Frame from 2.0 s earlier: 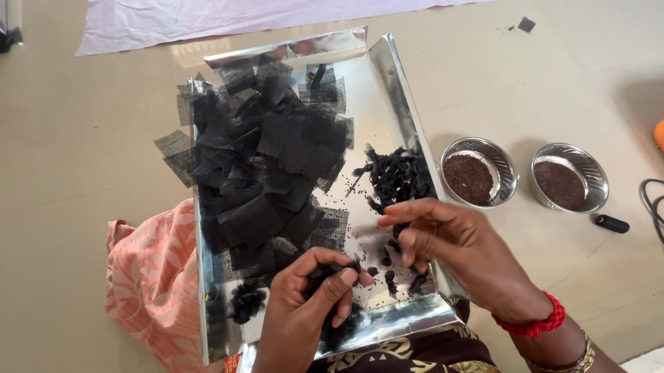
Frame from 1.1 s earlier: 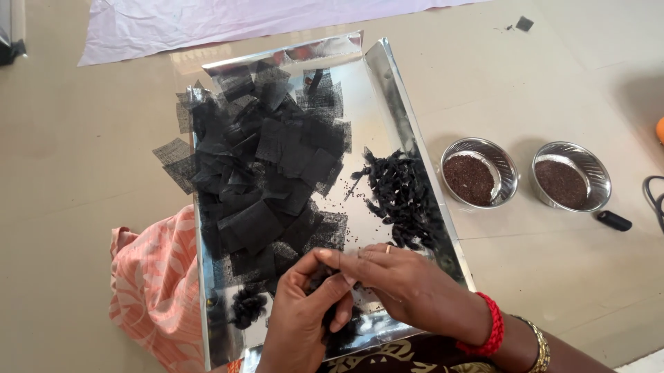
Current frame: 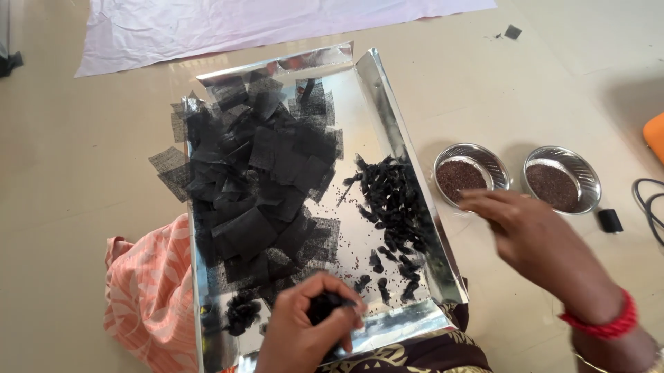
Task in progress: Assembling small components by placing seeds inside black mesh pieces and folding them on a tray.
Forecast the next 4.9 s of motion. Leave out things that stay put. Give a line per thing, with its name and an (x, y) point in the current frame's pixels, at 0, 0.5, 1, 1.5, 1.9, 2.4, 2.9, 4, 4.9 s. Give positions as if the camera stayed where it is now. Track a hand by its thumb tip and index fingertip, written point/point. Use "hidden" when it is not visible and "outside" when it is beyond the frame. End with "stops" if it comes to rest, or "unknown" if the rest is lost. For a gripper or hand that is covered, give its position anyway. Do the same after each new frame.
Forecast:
garland of black mesh bundles: (325, 310) (348, 326) (343, 322) (315, 301) (316, 296) (318, 298) (315, 298) (318, 299) (321, 300)
small black mesh seed bundle: hidden hidden (349, 233) (337, 265) (339, 274) (335, 270) hidden hidden hidden
left hand: (352, 304)/(351, 305) (378, 325)/(378, 326) (375, 324)/(377, 324) (336, 277)/(341, 272) (336, 276)/(336, 271) (334, 274)/(337, 273) (327, 275)/(327, 272) (344, 286)/(343, 286) (337, 284)/(337, 282)
right hand: (485, 221)/(460, 211) (377, 215)/(360, 184) (364, 236)/(351, 228) (349, 273)/(348, 267) (346, 282)/(339, 276) (352, 280)/(343, 269) (349, 294)/(339, 301) (373, 263)/(365, 272) (377, 293)/(374, 293)

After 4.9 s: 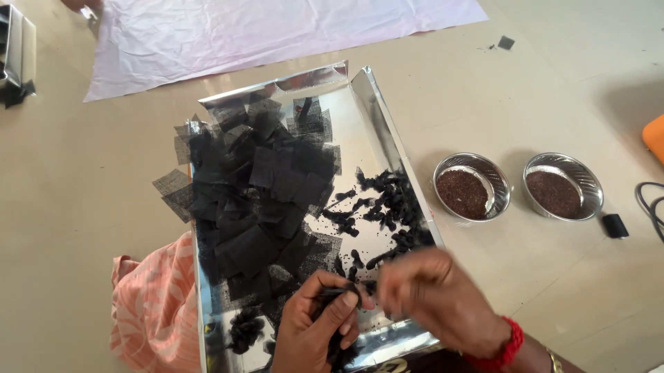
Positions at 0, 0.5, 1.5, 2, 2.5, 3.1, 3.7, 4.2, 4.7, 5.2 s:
garland of black mesh bundles: (332, 311) (329, 308) (321, 317) (323, 311) (326, 309) (313, 318) (336, 331) (320, 309) stops
small black mesh seed bundle: hidden hidden hidden hidden hidden hidden (352, 244) (355, 276) (343, 277) (344, 281)
left hand: (348, 294)/(348, 293) (334, 284)/(342, 281) (336, 300)/(331, 297) (335, 292)/(338, 288) (332, 288)/(339, 282) (337, 309)/(336, 302) (355, 328)/(365, 319) (336, 284)/(344, 282) (341, 286)/(344, 280) (341, 291)/(338, 289)
right hand: (389, 303)/(386, 303) (373, 314)/(339, 299) (396, 316)/(376, 304) (381, 300)/(348, 276) (369, 323)/(337, 305) (521, 263)/(509, 260) (375, 266)/(347, 257) (370, 279)/(362, 267) (358, 290)/(351, 279) (358, 297)/(342, 270)

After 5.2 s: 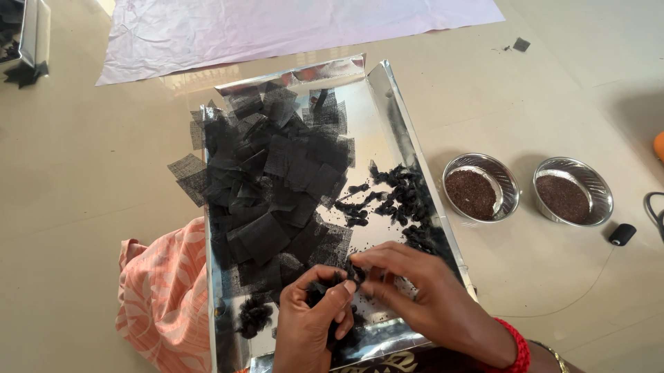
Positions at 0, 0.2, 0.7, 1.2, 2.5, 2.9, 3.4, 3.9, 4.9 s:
garland of black mesh bundles: (329, 298) (330, 299) (326, 300) (344, 307) (342, 303) (331, 296) (324, 297) (323, 304) (317, 305)
left hand: (350, 283)/(347, 280) (350, 284)/(346, 283) (352, 288)/(350, 287) (367, 297)/(365, 292) (358, 285)/(362, 287) (341, 275)/(350, 268) (334, 278)/(342, 277) (338, 281)/(338, 280) (322, 282)/(324, 277)
right hand: (368, 288)/(353, 261) (371, 290)/(363, 284) (392, 264)/(388, 284) (393, 262)/(373, 257) (389, 253)/(376, 224) (375, 308)/(339, 300) (518, 242)/(479, 230) (412, 310)/(392, 300) (481, 252)/(474, 258)

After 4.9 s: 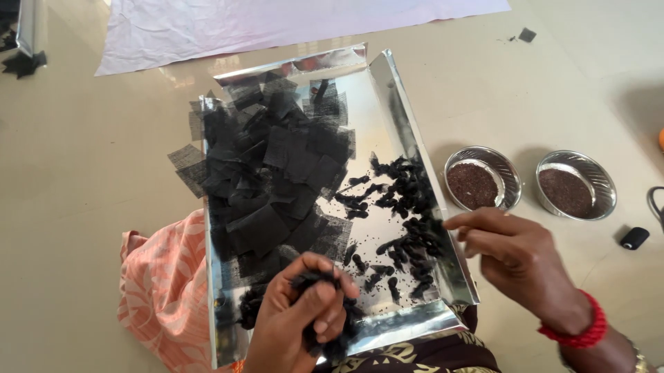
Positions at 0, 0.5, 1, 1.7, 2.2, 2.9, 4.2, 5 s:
garland of black mesh bundles: (316, 297) (343, 319) (348, 322) (325, 291) (324, 291) (318, 294) (326, 291) (337, 295)
left hand: (322, 274)/(324, 270) (359, 329)/(364, 323) (382, 326)/(382, 333) (349, 270)/(356, 273) (339, 262)/(341, 262) (334, 270)/(336, 271) (342, 269)/(345, 262) (351, 277)/(355, 275)
right hand: (482, 245)/(474, 250) (485, 240)/(444, 221) (355, 255)/(351, 247) (377, 287)/(353, 260) (366, 268)/(359, 257) (359, 277)/(341, 246) (378, 285)/(372, 292) (383, 258)/(370, 234)

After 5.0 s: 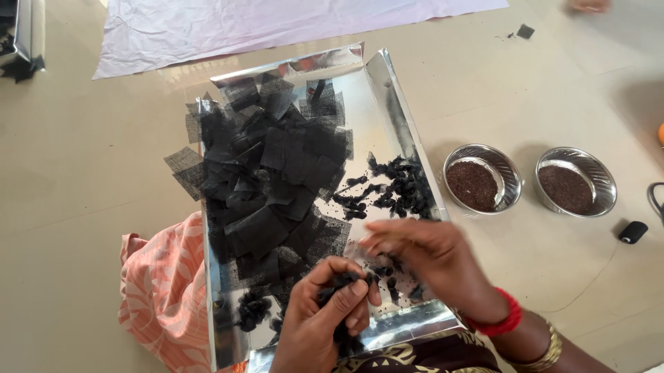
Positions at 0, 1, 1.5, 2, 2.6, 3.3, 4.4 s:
garland of black mesh bundles: (340, 296) (324, 288) (326, 293) (324, 283) (328, 287) (321, 295) (327, 292)
left hand: (355, 277)/(358, 276) (338, 268)/(345, 271) (343, 273)/(346, 273) (328, 261)/(333, 262) (331, 264)/(341, 263) (338, 273)/(344, 272) (338, 274)/(345, 268)
right hand: (387, 259)/(373, 234) (442, 246)/(417, 232) (389, 268)/(367, 236) (367, 266)/(339, 239) (365, 295)/(329, 282) (509, 241)/(476, 234) (381, 290)/(347, 280)

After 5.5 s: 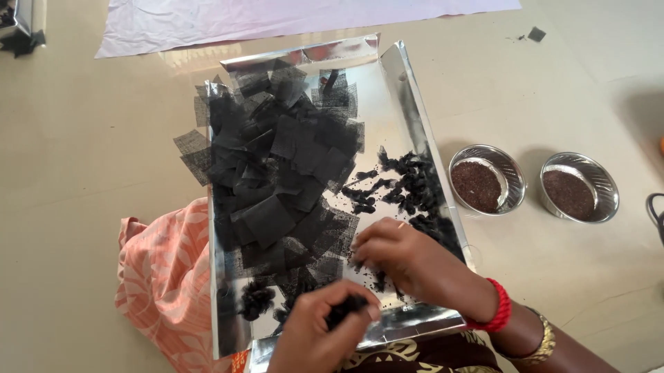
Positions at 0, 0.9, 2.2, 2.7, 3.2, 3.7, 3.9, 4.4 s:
garland of black mesh bundles: (342, 311) (333, 289) (341, 292) (335, 291) (325, 284) (346, 294) (338, 296) (337, 287)
left hand: (380, 323)/(379, 324) (351, 271)/(349, 273) (357, 277)/(357, 275) (358, 276)/(363, 274) (341, 261)/(342, 260) (367, 281)/(368, 282) (353, 275)/(351, 279) (360, 276)/(362, 269)
right hand: (377, 267)/(358, 256) (375, 282)/(357, 246) (432, 224)/(412, 214) (419, 232)/(406, 223) (429, 280)/(421, 292) (391, 243)/(372, 237) (414, 227)/(406, 240) (373, 275)/(346, 238)

